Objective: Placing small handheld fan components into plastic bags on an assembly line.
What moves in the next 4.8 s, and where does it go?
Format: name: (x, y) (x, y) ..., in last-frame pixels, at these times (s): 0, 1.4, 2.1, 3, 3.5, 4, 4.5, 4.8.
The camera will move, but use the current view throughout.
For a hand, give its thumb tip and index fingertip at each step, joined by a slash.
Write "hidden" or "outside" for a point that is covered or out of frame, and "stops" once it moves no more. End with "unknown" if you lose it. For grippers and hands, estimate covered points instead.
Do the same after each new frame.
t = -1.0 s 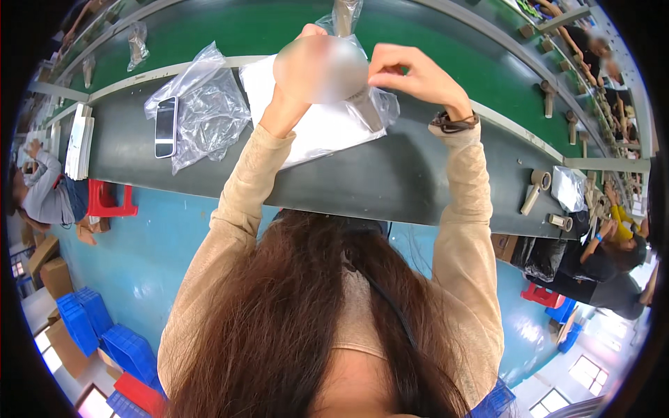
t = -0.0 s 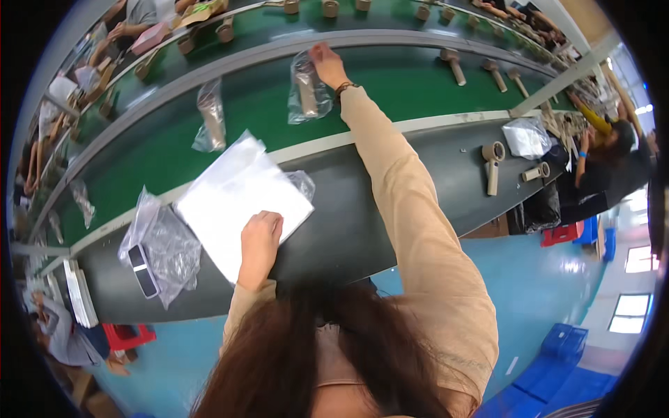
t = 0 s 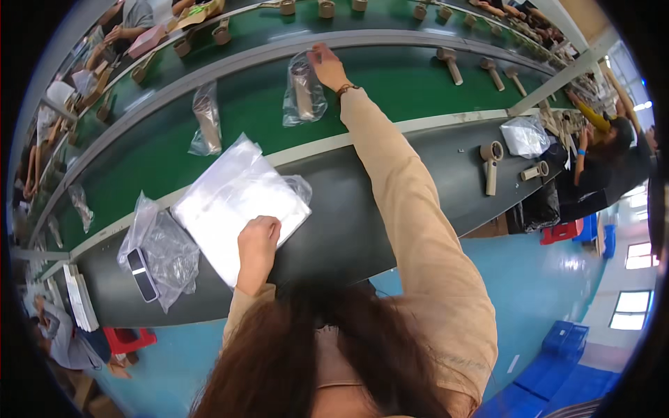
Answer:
beige handheld fan body: (450, 63) (376, 141) (297, 225) (243, 226) (241, 216) (249, 200) (313, 89) (300, 91)
clear plastic bag: hidden hidden (256, 227) (228, 222) (245, 209) (248, 201) (313, 92) (302, 91)
left hand: (284, 226)/(281, 223) (280, 224)/(274, 208) (282, 221)/(284, 196) (228, 193)/(228, 174) (222, 185)/(215, 164) (245, 168)/(230, 149) (290, 235)/(287, 229) (286, 235)/(283, 230)
right hand: (318, 49)/(321, 45) (403, 137)/(408, 115) (311, 230)/(335, 201) (268, 223)/(246, 192) (269, 189)/(268, 180) (286, 101)/(287, 99) (328, 40)/(332, 41) (331, 51)/(338, 49)

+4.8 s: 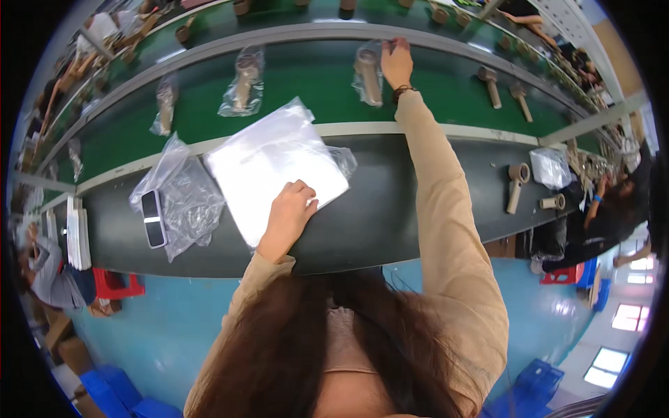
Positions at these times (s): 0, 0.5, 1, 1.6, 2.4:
beige handheld fan body: (489, 85) (488, 79) (481, 77) (425, 147) (391, 189)
left hand: (316, 205)/(314, 199) (310, 202)/(305, 198) (308, 192)/(307, 191) (305, 185)/(303, 179) (309, 189)/(305, 184)
right hand: (389, 44)/(396, 43) (470, 79)/(478, 70) (475, 77)/(485, 68) (461, 140)/(466, 119) (422, 190)/(430, 168)

